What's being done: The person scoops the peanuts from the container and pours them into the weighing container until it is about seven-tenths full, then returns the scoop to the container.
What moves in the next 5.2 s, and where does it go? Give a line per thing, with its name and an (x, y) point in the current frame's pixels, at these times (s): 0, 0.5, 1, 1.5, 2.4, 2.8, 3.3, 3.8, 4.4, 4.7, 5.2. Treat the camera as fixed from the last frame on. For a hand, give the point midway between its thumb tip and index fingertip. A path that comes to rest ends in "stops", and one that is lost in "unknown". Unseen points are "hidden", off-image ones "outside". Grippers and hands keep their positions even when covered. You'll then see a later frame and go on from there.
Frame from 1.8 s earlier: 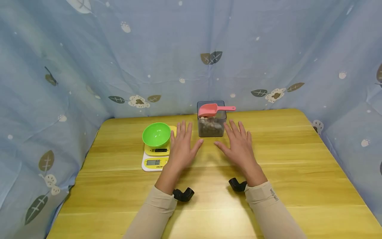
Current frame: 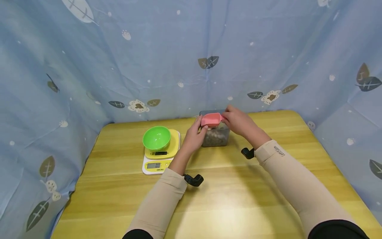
pink plastic scoop: (214, 119) (223, 120) (224, 124) (220, 128) (221, 127) (221, 127) (221, 128) (220, 128) (221, 128) (221, 128) (224, 125)
clear gray peanut container: (215, 131) (219, 137) stops
left hand: (203, 119) (206, 126) (207, 128) stops
right hand: (220, 120) (230, 123) (232, 126) (226, 130) (225, 128) (225, 127) (225, 128) (225, 128) (227, 129) (227, 128) (229, 125)

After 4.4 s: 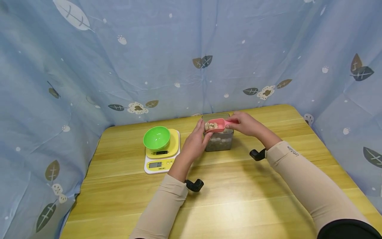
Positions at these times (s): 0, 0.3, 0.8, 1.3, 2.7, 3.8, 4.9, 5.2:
pink plastic scoop: (218, 125) (218, 125) (220, 122) (206, 114) (168, 133) (183, 123) (224, 120) (223, 122)
scoopful of peanuts: (211, 125) (211, 125) (213, 122) (198, 115) (163, 136) (161, 142) stops
left hand: (206, 126) (206, 126) (205, 125) (175, 123) (149, 139) (152, 133) (206, 125) (206, 125)
right hand: (223, 125) (224, 125) (226, 122) (211, 116) (172, 132) (187, 124) (230, 119) (225, 123)

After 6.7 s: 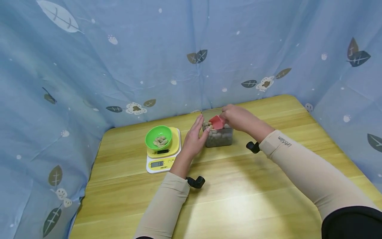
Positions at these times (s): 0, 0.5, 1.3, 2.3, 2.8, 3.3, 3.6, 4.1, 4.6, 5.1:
pink plastic scoop: (217, 122) (217, 121) (216, 119) (220, 118) (218, 112) (194, 112) (176, 119) (167, 132) (165, 136) (167, 132)
left hand: (205, 122) (205, 121) (205, 122) (205, 122) (193, 121) (161, 125) (148, 134) unknown
right hand: (221, 122) (219, 121) (220, 118) (225, 117) (223, 112) (199, 112) (181, 119) (169, 132) (170, 133) (173, 128)

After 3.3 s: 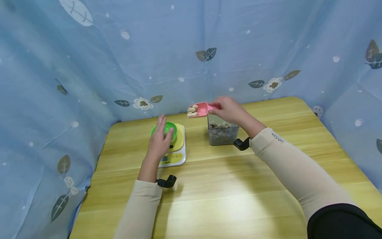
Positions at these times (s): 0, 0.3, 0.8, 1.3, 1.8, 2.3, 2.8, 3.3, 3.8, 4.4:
pink plastic scoop: (201, 110) (183, 116) (173, 129) (171, 131) (174, 128) (182, 122) (206, 111) (223, 109) (227, 114) (224, 121)
left hand: (167, 121) (155, 130) unknown
right hand: (206, 109) (187, 116) (175, 128) (176, 130) (179, 125) (186, 120) (210, 110) (229, 109) (233, 113) (230, 119)

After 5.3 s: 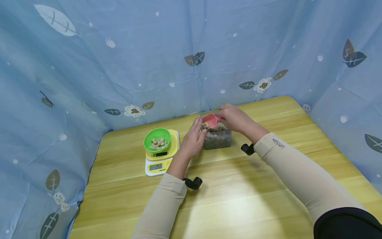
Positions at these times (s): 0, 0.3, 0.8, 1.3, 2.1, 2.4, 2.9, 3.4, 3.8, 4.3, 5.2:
pink plastic scoop: (211, 120) (211, 122) (214, 120) (218, 117) (195, 114) (180, 119) (167, 131) (163, 137) (162, 139) (168, 133) (214, 111)
left hand: (202, 123) (202, 123) (203, 123) (202, 122) (164, 126) (149, 133) (146, 141) unknown
right hand: (215, 120) (215, 122) (220, 118) (224, 116) (201, 114) (185, 119) (170, 130) (167, 136) (168, 136) (174, 130) (219, 112)

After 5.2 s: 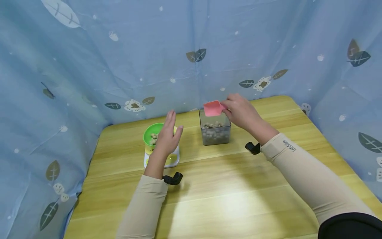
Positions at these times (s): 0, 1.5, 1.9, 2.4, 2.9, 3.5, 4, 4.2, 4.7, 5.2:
pink plastic scoop: (214, 108) (214, 125) (214, 126) (213, 123) (213, 121) (213, 121) (214, 121) (214, 121) (215, 121) (217, 119)
right hand: (219, 109) (219, 124) (221, 125) (219, 124) (217, 122) (218, 122) (218, 121) (218, 121) (220, 121) (223, 118)

